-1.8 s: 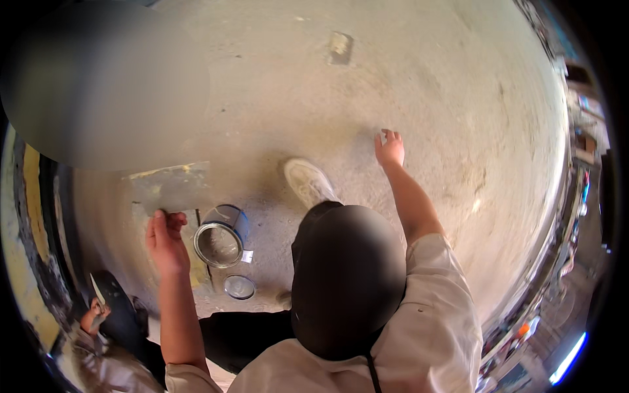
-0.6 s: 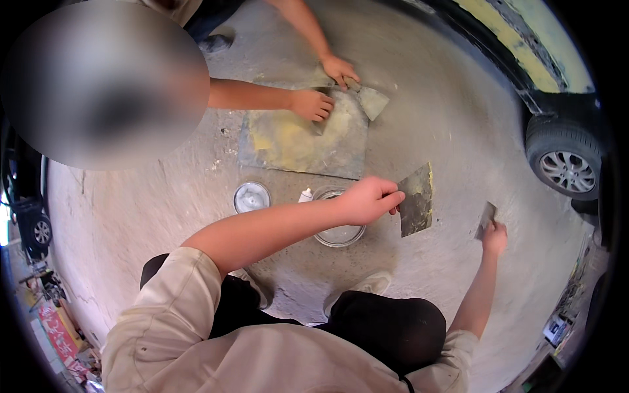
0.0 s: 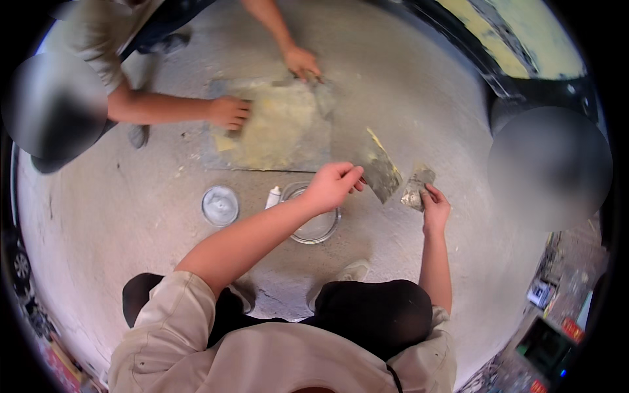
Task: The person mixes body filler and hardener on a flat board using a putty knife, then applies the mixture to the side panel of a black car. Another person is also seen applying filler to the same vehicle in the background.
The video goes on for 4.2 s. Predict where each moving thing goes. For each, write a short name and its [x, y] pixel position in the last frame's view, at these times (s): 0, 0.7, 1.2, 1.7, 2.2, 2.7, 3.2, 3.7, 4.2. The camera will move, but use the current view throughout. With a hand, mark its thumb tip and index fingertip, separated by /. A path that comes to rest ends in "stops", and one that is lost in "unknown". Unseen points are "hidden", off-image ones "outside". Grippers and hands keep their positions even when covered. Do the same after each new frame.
long rectangular metal putty scraper: [376, 167] [381, 159] [369, 181] [363, 185] [364, 186] [355, 180] [353, 186] [356, 181] [350, 170]
short filler-crusted metal scraper: [418, 187] [411, 184] [398, 185] [406, 187] [399, 180] [394, 177] [384, 175] [441, 175] [407, 181]
left hand: [360, 170]/[361, 183] [374, 190]/[371, 175] [361, 205]/[385, 154] [355, 203]/[377, 184] [372, 197]/[375, 188] [381, 201]/[372, 193] [374, 208]/[368, 196] [343, 184]/[344, 172] [343, 149]/[339, 165]
right hand: [426, 193]/[427, 185] [410, 191]/[403, 176] [393, 192]/[389, 175] [399, 184]/[400, 175] [389, 182]/[392, 174] [380, 182]/[384, 175] [370, 185]/[369, 177] [434, 186]/[440, 177] [394, 198]/[396, 188]

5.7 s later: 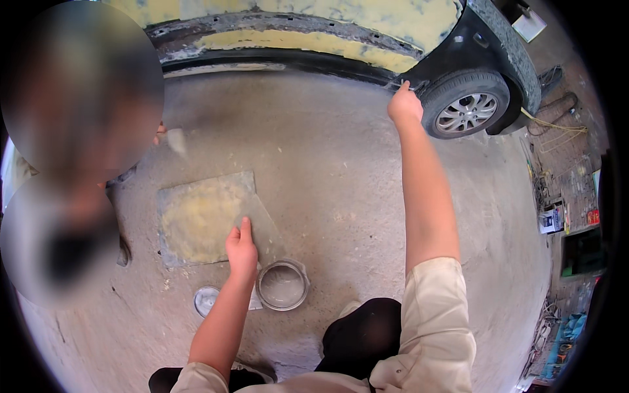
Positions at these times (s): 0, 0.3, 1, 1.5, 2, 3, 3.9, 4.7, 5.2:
long rectangular metal putty scraper: [259, 224] [251, 232] [248, 231] [259, 243] [274, 244] [251, 241] [265, 262] [286, 234] [305, 235]
short filler-crusted metal scraper: [396, 85] [396, 81] [320, 152] [295, 224] [303, 218] [295, 222] [278, 247] [356, 189] [335, 233]
left hand: [244, 218]/[251, 233] [232, 221]/[242, 233] [239, 219]/[252, 215] [265, 229]/[290, 231] [240, 227]/[289, 231] [211, 241]/[261, 205] [257, 251]/[294, 245] [281, 238]/[283, 229] [296, 232]/[298, 230]
right hand: [401, 97]/[410, 83] [402, 88]/[410, 75] [330, 156]/[325, 142] [301, 220]/[290, 212] [304, 212]/[296, 206] [297, 219]/[299, 205] [272, 248]/[273, 238] [363, 195]/[362, 185] [340, 237]/[331, 230]

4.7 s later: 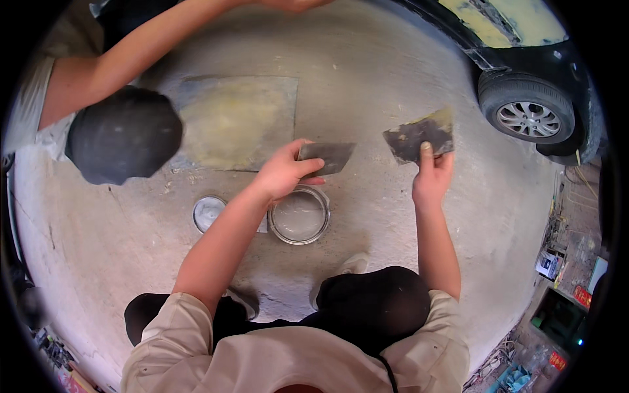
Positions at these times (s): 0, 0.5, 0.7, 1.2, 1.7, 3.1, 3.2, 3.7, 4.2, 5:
long rectangular metal putty scraper: [326, 158] [346, 166] [339, 159] [336, 159] [336, 158] [306, 168] [306, 177] [314, 186] [311, 184] [359, 173]
short filler-crusted metal scraper: [420, 137] [379, 175] [390, 162] [354, 162] [347, 156] [374, 175] [373, 173] [369, 165] [359, 175] [391, 162]
left hand: [320, 161]/[324, 152] [338, 159]/[339, 157] [332, 156]/[334, 154] [335, 159]/[334, 159] [333, 161]/[335, 161] [304, 144]/[320, 150] [316, 149]/[332, 158] [323, 142]/[360, 156] [317, 143]/[349, 156] [345, 236]/[351, 165]
right hand: [425, 146]/[427, 134] [383, 181]/[377, 170] [394, 178]/[391, 161] [374, 181]/[368, 161] [360, 180]/[356, 158] [386, 166]/[381, 163] [385, 166]/[379, 162] [373, 164]/[378, 156] [356, 171]/[362, 159] [398, 153]/[390, 142]

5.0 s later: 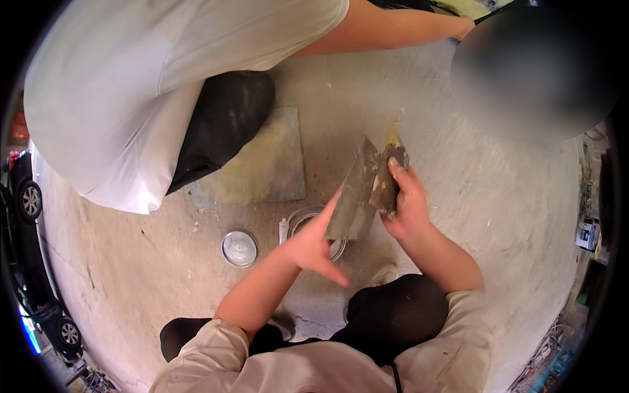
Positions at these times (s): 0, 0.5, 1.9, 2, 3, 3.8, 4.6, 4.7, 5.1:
long rectangular metal putty scraper: [354, 192] [307, 192] [331, 197] [330, 197] [334, 191] [337, 196] [342, 179] [346, 173] [341, 167]
short filler-crusted metal scraper: [390, 172] [376, 184] [365, 188] [361, 190] [370, 182] [365, 185] [373, 184] [381, 186] hidden
left hand: [344, 256]/[349, 183] [241, 202]/[326, 149] [355, 215]/[364, 201] [356, 215]/[361, 206] [355, 191]/[357, 179] [357, 196]/[354, 195] [327, 154]/[326, 151] [325, 150]/[324, 147] [323, 151]/[315, 147]
right hand: [394, 162]/[386, 151] [375, 179]/[378, 157] [357, 196]/[362, 175] [355, 198]/[360, 176] [362, 188]/[369, 172] [366, 183]/[370, 169] [374, 199]/[371, 180] [382, 192]/[379, 174] [411, 169]/[410, 167]

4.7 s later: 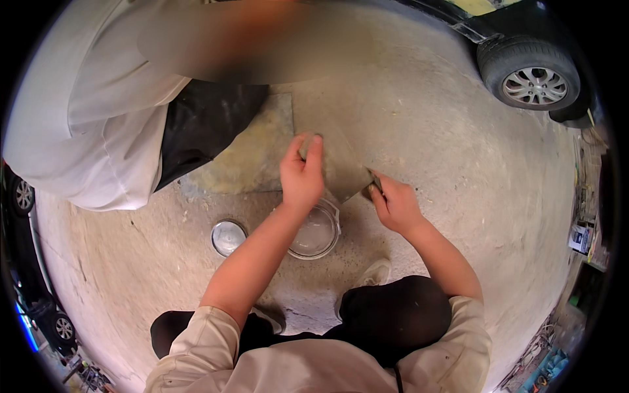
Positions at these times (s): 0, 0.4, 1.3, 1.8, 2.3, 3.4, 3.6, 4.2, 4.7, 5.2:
long rectangular metal putty scraper: [339, 167] [333, 160] [319, 165] [340, 186] [348, 141] [337, 149] [334, 151] [349, 159] [372, 181] [384, 187]
short filler-crusted metal scraper: [374, 181] hidden hidden hidden hidden [457, 230] stops
left hand: [318, 142]/[317, 139] [315, 143]/[307, 139] [317, 162]/[317, 160] [333, 161]/[348, 164] [327, 170]/[327, 156] [349, 196]/[347, 183] [344, 191]/[349, 188] [323, 168]/[318, 183] [322, 171]/[325, 185] [270, 180]/[268, 186]
right hand: [376, 187]/[373, 168] [405, 163]/[404, 162] [438, 202]/[439, 199] [356, 172]/[354, 151] [363, 164]/[362, 162] [348, 186]/[355, 178] [348, 188]/[354, 180] [366, 170]/[368, 167] [375, 182]/[377, 177] [388, 184]/[392, 178]

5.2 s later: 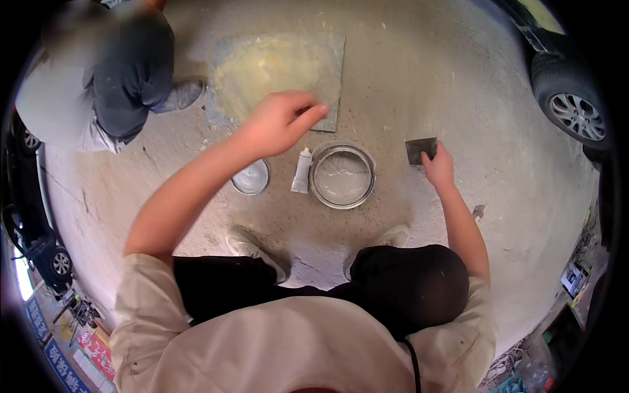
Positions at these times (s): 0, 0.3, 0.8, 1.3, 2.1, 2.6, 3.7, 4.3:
long rectangular metal putty scraper: [421, 151] [421, 162] [407, 162] [366, 178] [345, 162] [346, 180] [365, 173] [380, 174]
left hand: [320, 111]/[313, 118] [260, 155]/[254, 158] [249, 159]/[244, 160] [231, 162]/[227, 165] [240, 170]/[237, 170] stops
right hand: [425, 150]/[430, 145] [424, 163]/[428, 155] [418, 167]/[420, 158] [404, 196]/[387, 182] [360, 180]/[349, 169] [353, 181]/[356, 179] [378, 168]/[372, 164] [394, 165]/[387, 162]

